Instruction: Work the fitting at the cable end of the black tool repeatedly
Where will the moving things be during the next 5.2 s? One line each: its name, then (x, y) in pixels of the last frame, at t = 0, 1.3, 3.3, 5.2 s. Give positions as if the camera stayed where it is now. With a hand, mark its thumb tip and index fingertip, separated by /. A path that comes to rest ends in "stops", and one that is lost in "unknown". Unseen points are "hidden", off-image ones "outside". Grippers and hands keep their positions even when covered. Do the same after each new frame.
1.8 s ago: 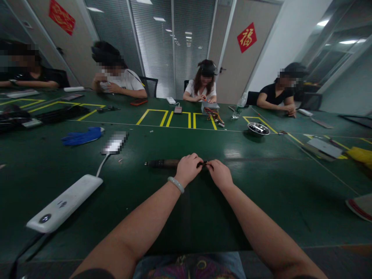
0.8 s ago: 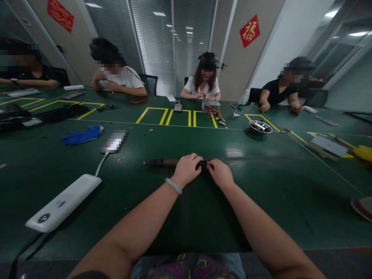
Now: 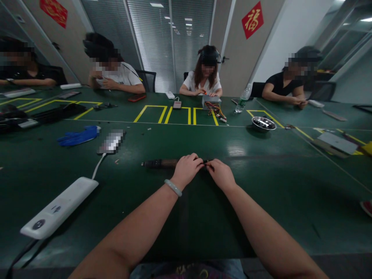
black corded electric screwdriver: (173, 164) (172, 164) (284, 174) hidden
left hand: (203, 165)/(202, 164) (200, 166)/(202, 160) (189, 175)/(189, 160) (199, 185)/(203, 167)
right hand: (209, 166)/(206, 166) (208, 165)/(205, 164) (237, 177)/(248, 160) unknown

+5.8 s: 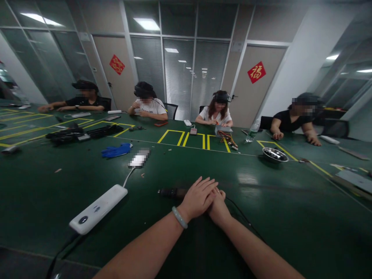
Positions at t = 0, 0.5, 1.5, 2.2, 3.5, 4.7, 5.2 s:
black corded electric screwdriver: (185, 194) (187, 195) (190, 193) (190, 193) (190, 193) (190, 194) (274, 202)
left hand: (215, 195)/(220, 184) (214, 205)/(219, 194) (218, 200)/(218, 195) (219, 198)/(220, 196) (219, 199)/(218, 197) (222, 200)/(223, 189) (218, 199)/(220, 189)
right hand: (207, 200)/(202, 189) (232, 215)/(231, 211) (228, 199)/(226, 197) (227, 199)/(225, 197) (225, 200)/(223, 199) (224, 194)/(221, 193) (315, 235)/(317, 244)

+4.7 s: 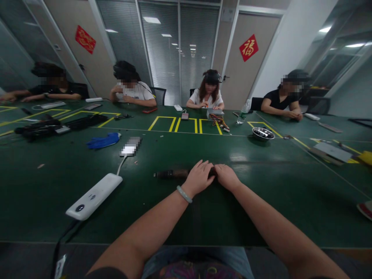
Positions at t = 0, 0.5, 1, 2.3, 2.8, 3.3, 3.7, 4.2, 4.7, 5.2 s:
black corded electric screwdriver: (184, 174) (260, 174) (276, 180) (273, 174) (275, 176) (266, 171) (209, 163) (188, 167) stops
left hand: (214, 177)/(215, 166) (210, 175)/(212, 167) (208, 176)/(208, 165) (205, 176)/(207, 165) (205, 175)/(207, 166) (206, 173)/(207, 164) (203, 161)/(205, 151) (206, 166)/(211, 158) (212, 177)/(214, 172) (212, 174)/(214, 173)
right hand: (217, 172)/(214, 171) (291, 195)/(292, 202) (302, 201)/(303, 210) (211, 164)/(217, 150) (274, 179)/(291, 181) (271, 178)/(280, 178) (215, 173)/(217, 164) (200, 175)/(202, 162) (222, 185)/(225, 185) (220, 177)/(221, 177)

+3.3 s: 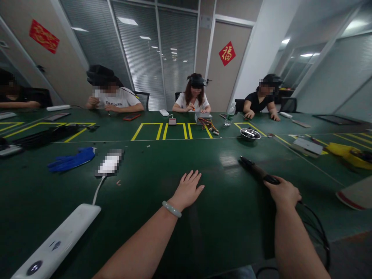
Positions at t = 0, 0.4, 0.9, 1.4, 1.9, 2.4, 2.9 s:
black corded electric screwdriver: (262, 174) (205, 175) (185, 187) (184, 185) stops
left hand: (203, 186)/(203, 174) (200, 175)/(201, 162) (204, 179)/(208, 170) (209, 189)/(212, 183) (210, 186)/(211, 184) stops
right hand: (266, 180)/(274, 179) (212, 183)/(213, 173) (197, 189)/(197, 174) (221, 196)/(223, 196) (218, 187)/(219, 186) (219, 180)/(218, 179) (218, 183)/(216, 181)

